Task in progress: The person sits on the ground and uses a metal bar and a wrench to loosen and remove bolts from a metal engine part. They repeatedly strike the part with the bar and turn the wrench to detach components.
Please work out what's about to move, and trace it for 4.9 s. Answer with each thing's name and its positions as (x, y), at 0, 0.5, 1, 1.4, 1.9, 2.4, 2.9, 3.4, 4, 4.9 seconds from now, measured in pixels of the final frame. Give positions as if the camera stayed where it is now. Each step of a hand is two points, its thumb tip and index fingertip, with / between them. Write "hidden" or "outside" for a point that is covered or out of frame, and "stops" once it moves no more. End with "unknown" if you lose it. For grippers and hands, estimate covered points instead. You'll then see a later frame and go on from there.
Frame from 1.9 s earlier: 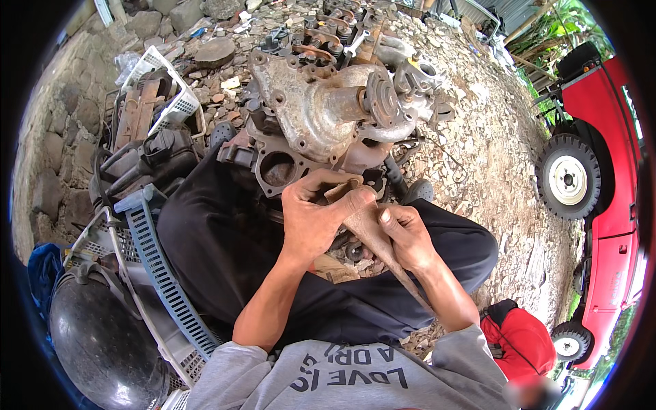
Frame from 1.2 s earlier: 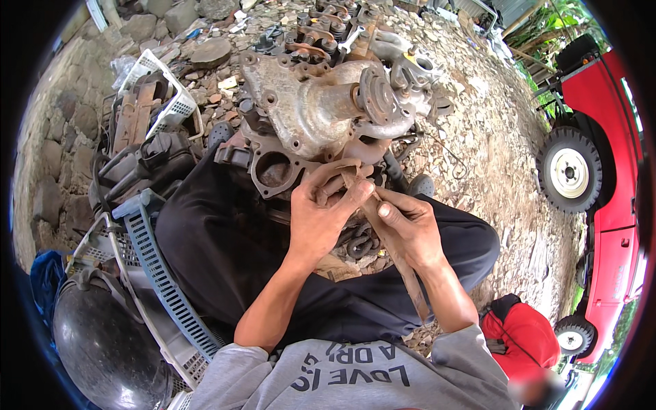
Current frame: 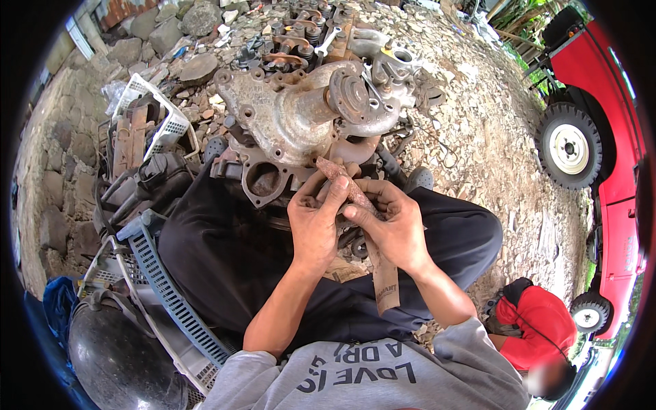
brown sandpaper strip: (375, 242) (401, 240) (367, 196) (389, 245) (382, 233) (360, 191) (385, 237) (366, 187) (344, 131) (370, 187)
metal water pump housing with round hub: (291, 115) (291, 115) (291, 115) (291, 115) (291, 115) (291, 115) (291, 115) (291, 115) (308, 115) (285, 139)
left hand: (343, 179)/(341, 163) (355, 185)/(357, 170) (351, 175)/(355, 173) (348, 180)/(365, 175) (350, 160)/(355, 152) (363, 163)/(357, 159) (363, 152)/(364, 143) (353, 173)/(341, 171) (341, 115)/(322, 71) (320, 140)/(294, 101)
right hand: (346, 213)/(353, 187) (381, 186)/(358, 204) (354, 209)/(367, 188) (383, 208)/(351, 216) (363, 199)/(349, 201) (360, 206)/(364, 178) (371, 187)/(352, 174) (361, 171)/(362, 147) (344, 167)/(362, 126) (335, 138)/(347, 134)

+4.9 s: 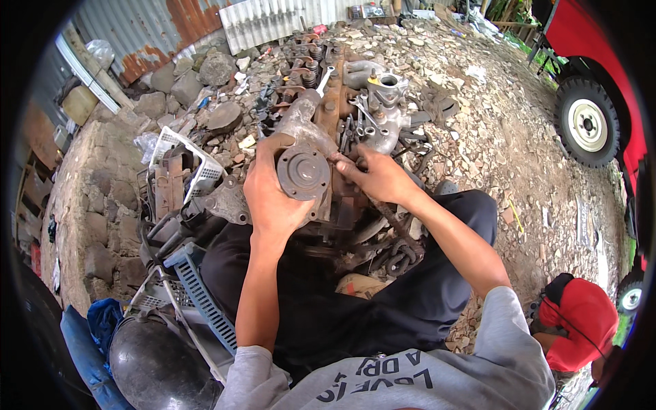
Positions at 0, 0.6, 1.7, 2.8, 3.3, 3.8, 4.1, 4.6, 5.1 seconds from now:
brown sandpaper strip: (381, 207) (355, 169) (321, 129) (318, 121) (349, 129) (349, 127) (342, 128) (335, 166) (323, 115)
metal water pump housing with round hub: (292, 176) (304, 177) (258, 142) (272, 138) stops
left hand: (320, 173)/(293, 146) (330, 188)/(311, 165) (275, 123)/(258, 115) (275, 129)/(256, 114) (277, 127)/(250, 122) stops
right hand: (341, 168)/(354, 162) (350, 179)/(361, 162) (325, 146)/(331, 119) (347, 155)/(330, 117) (351, 137)/(341, 101) (362, 147)/(351, 114) (348, 145)/(350, 121) (333, 135)/(329, 103) (341, 122)/(336, 109)

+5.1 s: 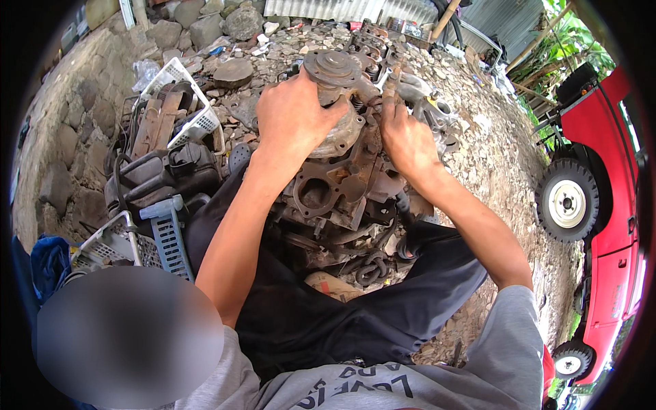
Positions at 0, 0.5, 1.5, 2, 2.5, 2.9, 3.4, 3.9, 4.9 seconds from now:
brown sandpaper strip: (377, 111) (409, 170) (401, 178) (415, 179) (420, 209) (380, 117) (376, 117) (408, 184) (370, 115)
right hand: (392, 125)/(394, 111) (375, 109)/(380, 125) (367, 132)/(382, 113) (378, 115)/(383, 100) (375, 137)/(384, 120) (392, 137)/(396, 132) (386, 131)/(394, 117) (383, 121)/(385, 117) (380, 133)/(386, 123)

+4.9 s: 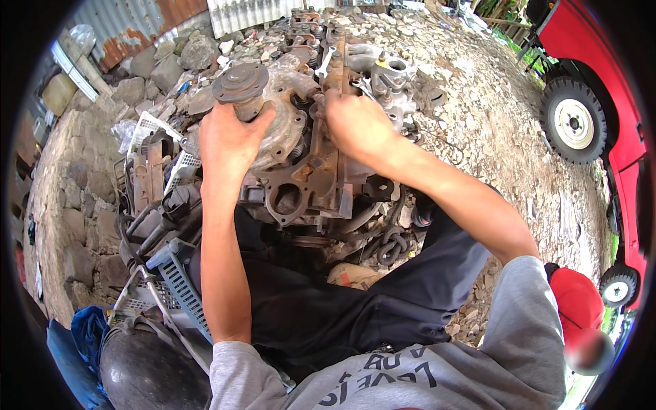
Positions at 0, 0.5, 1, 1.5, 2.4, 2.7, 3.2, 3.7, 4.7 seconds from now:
brown sandpaper strip: (320, 102) (319, 102) (368, 157) (425, 126) (318, 102) (371, 163) (372, 186) (374, 158) (360, 167)
right hand: (335, 117)/(339, 104) (339, 116)/(342, 106) (329, 95)/(316, 112) (337, 110)/(347, 98) (337, 109)/(340, 101) (319, 104)/(325, 108) (335, 143)/(324, 100) (335, 126)/(322, 113) (341, 117)/(327, 91)

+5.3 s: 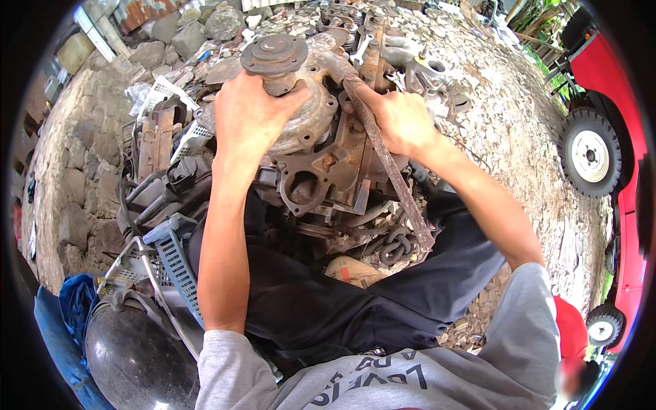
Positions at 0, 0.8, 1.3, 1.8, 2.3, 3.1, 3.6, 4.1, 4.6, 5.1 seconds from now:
brown sandpaper strip: (390, 164) (407, 136) (419, 126) (362, 87) (425, 144) (419, 180) (403, 204) (406, 210) (383, 175) (395, 192)
right hand: (361, 113)/(352, 82) (393, 83)/(356, 90) (537, 171)/(550, 176) (377, 108)/(383, 80) (364, 84)/(351, 103) (363, 92)/(374, 91) (359, 101)/(370, 94) (361, 93)/(375, 97) (361, 83)/(346, 99) (366, 107)/(372, 99)

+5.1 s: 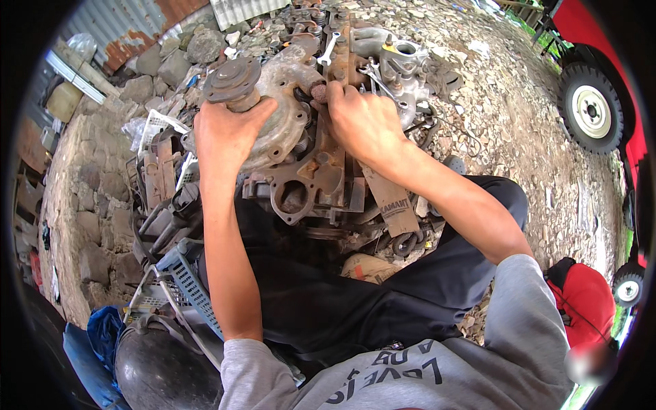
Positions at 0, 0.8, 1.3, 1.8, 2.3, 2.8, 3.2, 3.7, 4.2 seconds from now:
brown sandpaper strip: (383, 187) (371, 182) (415, 184) (438, 125) (430, 130) (358, 170) (368, 184) (383, 182) (407, 135)
right hand: (339, 108)/(343, 100) (322, 125)/(345, 97) (347, 113)/(351, 96) (352, 112)/(343, 77) (348, 104)/(349, 90) (324, 79)/(314, 98) (319, 115)/(344, 87) (342, 100)/(345, 94) (323, 84)/(324, 106)

